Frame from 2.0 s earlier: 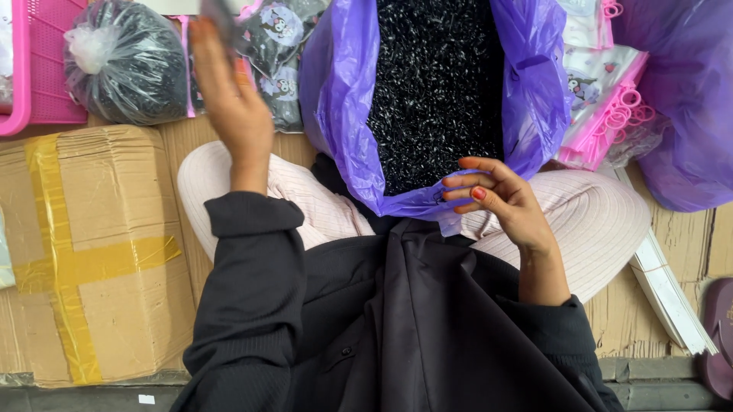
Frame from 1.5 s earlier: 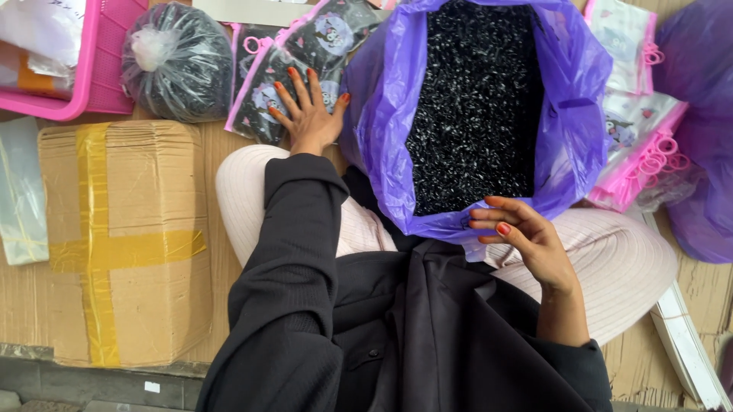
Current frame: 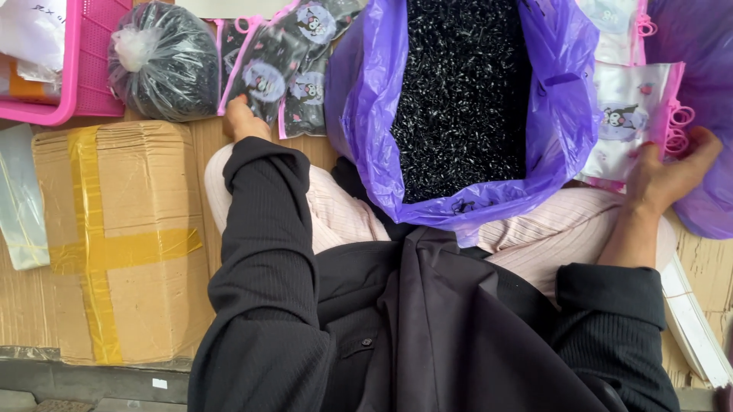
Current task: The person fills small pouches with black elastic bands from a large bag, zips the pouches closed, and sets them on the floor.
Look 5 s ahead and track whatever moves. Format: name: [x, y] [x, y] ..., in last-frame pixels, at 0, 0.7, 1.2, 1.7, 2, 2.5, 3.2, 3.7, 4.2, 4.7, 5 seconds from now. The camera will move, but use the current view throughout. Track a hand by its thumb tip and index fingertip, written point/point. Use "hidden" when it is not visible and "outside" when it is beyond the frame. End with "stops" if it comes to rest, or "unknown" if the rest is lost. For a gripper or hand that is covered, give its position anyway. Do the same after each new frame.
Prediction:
clear cartoon pouch with pink zipper: [261, 71] [286, 48] [268, 81] stops
clear cartoon pouch with pink zipper: [630, 120] [669, 118] [682, 129] [446, 193] [445, 202] [421, 189] [433, 185] [427, 160] [484, 187] [479, 169] [489, 162]
clear cartoon pouch with pink zipper: hidden hidden hidden [454, 196] [456, 202] [528, 156] [643, 115] stops
left hand: [247, 98]/[244, 103] [247, 64]/[235, 60] [254, 77]/[209, 69] [433, 156]/[440, 149] [436, 167]/[442, 164] [384, 132]/[388, 141] [415, 151]/[422, 165] [392, 127]/[361, 91] [472, 203]/[476, 201] [434, 202]/[437, 181] [439, 187]/[447, 183]
right hand: [657, 143]/[690, 129] [706, 156]/[698, 164] [722, 173]/[707, 187] [491, 190]/[483, 182] [469, 192]/[466, 178] [602, 152]/[589, 159] [463, 195]/[464, 189] [488, 200]/[495, 179] [475, 210]/[477, 198] [534, 157]/[536, 152] [520, 162]/[532, 157]

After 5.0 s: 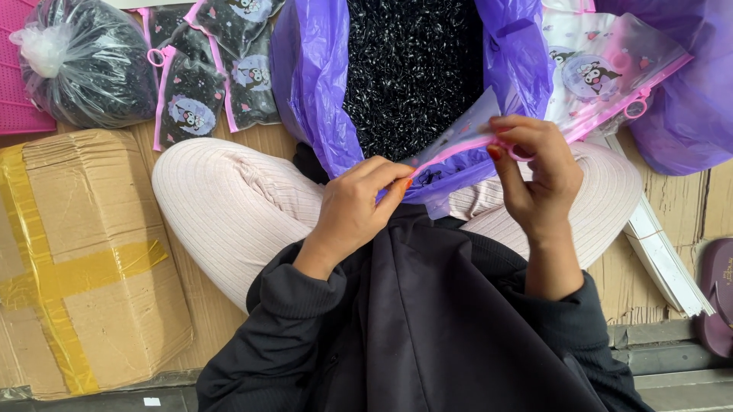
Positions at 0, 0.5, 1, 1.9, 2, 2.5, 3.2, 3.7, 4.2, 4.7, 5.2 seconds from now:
clear cartoon pouch with pink zipper: [452, 149] [437, 145] [425, 125] [345, 96] [345, 95] [354, 93] [408, 57] [445, 60] [414, 101] [428, 105] [422, 103]
handful of black elastic bands: hidden hidden hidden hidden hidden hidden [466, 87] [482, 102] [428, 108] [428, 128] hidden
left hand: [406, 180]/[413, 175] [386, 151]/[386, 146] [411, 156]/[426, 137] [311, 147]/[331, 91] [312, 146]/[332, 90] [325, 144]/[347, 90] [414, 100]/[440, 55] [434, 111]/[430, 73] [388, 94]/[395, 76] [417, 101]/[409, 79] [403, 95]/[404, 84]
right hand: [486, 143]/[497, 137] [458, 145]/[465, 141] [432, 159]/[418, 152] [401, 151]/[386, 116] [442, 124]/[416, 100] [410, 155]/[403, 91] [453, 102]/[451, 76] [460, 89]/[458, 55] [427, 134]/[391, 87] [428, 138]/[406, 111] [443, 127]/[424, 117]

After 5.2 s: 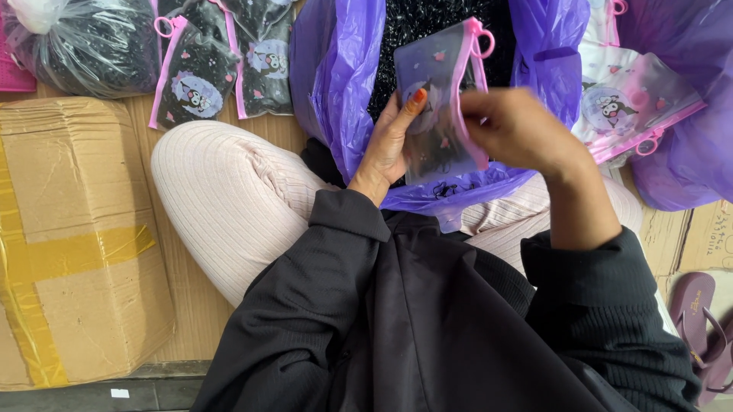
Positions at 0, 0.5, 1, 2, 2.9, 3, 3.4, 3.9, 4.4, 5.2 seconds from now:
clear cartoon pouch with pink zipper: [440, 103] [418, 99] [426, 96] [428, 98] [428, 97] [428, 97] [425, 99] [417, 108] [428, 109] [432, 90]
handful of black elastic bands: hidden hidden [474, 91] [469, 94] [480, 91] [478, 86] [497, 87] [443, 120] hidden hidden
left hand: [423, 92]/[423, 81] [383, 91]/[409, 83] [406, 90]/[409, 68] [420, 104]/[418, 83] [407, 95]/[407, 72] [407, 94]/[409, 72] [417, 104]/[418, 91] [393, 101]/[415, 92] [416, 117]/[418, 96] [423, 100]/[427, 85]
right hand: [462, 130]/[444, 117] [437, 138]/[446, 122] [478, 82]/[474, 40] [480, 83]/[462, 70] [487, 84]/[474, 64] [472, 95]/[465, 62] [493, 92]/[484, 81] [439, 150]/[440, 111] [495, 111]/[487, 75] [472, 127]/[508, 61]

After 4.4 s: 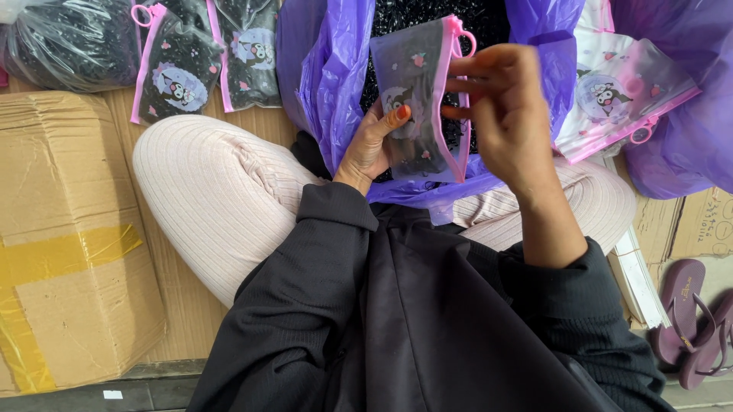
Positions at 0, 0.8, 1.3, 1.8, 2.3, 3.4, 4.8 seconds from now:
clear cartoon pouch with pink zipper: [419, 101] [422, 81] [451, 115] [474, 109] [439, 102] [452, 80] [429, 143]
left hand: [407, 109]/[409, 88] [413, 92]/[418, 76] [419, 77]/[426, 71] [420, 85]/[446, 77] [384, 76]/[403, 86] [381, 85]/[354, 41] [403, 142]/[401, 122]
right hand: [487, 102]/[479, 65] [463, 120]/[500, 51] [490, 121]/[499, 100] [478, 98]/[493, 37] [478, 59]/[466, 63] [465, 122]/[462, 115] [455, 135]/[460, 128]

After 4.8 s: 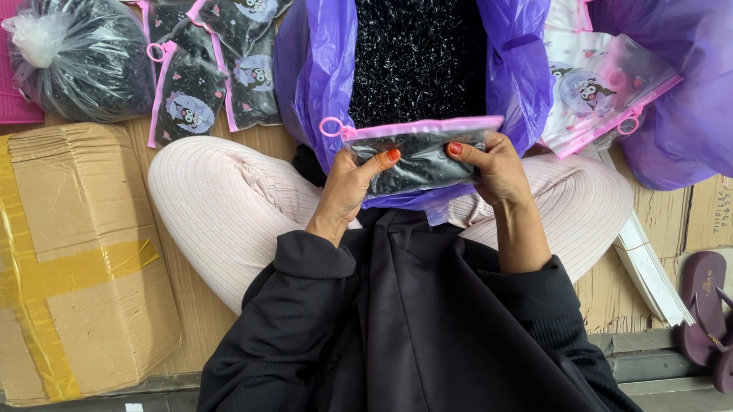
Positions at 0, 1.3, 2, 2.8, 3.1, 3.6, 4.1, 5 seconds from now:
clear cartoon pouch with pink zipper: [421, 154] [417, 179] [420, 151] [420, 130] [420, 130] [425, 149] [441, 152] [445, 159]
left hand: [396, 155]/[394, 137] [402, 142]/[400, 168] [422, 152]/[417, 151] [405, 141]/[399, 142] [405, 134]/[396, 127] [417, 150]/[415, 146] [427, 181]/[427, 178] [438, 165]/[445, 94]
right hand: [445, 146]/[450, 139] [413, 152]/[424, 141] [432, 132]/[432, 130] [409, 180]/[414, 164] [403, 192]/[407, 192] [429, 157]/[432, 147] [444, 125]/[448, 120] [476, 151]/[456, 110]

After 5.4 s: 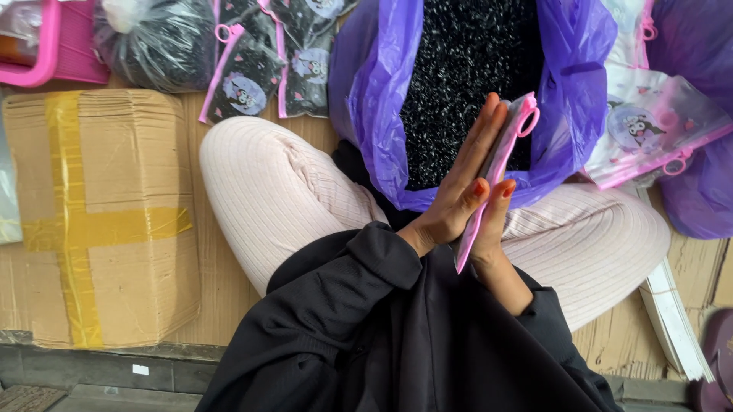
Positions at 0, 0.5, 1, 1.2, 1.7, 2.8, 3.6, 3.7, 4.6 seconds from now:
clear cartoon pouch with pink zipper: [245, 78] [245, 78] [245, 78] [245, 78] [245, 90] [428, 129] [481, 158] [478, 159] [427, 121]
clear cartoon pouch with pink zipper: [497, 177] [438, 159] [465, 160] [393, 102] outside stops
left hand: [487, 185]/[503, 106] [376, 119]/[460, 116] [430, 188]/[441, 148] [355, 140]/[352, 98] [240, 83]/[215, 80] [417, 115]/[411, 93] [437, 146]/[443, 146] [432, 146]/[438, 145] [394, 118]/[408, 104]
right hand: [501, 165]/[501, 128] [484, 145]/[480, 144] [533, 125]/[515, 125] [566, 128]/[539, 115] [544, 146]/[534, 142] [431, 165]/[439, 154] [540, 123]/[538, 120] [539, 126]/[537, 123] [502, 171]/[504, 150]

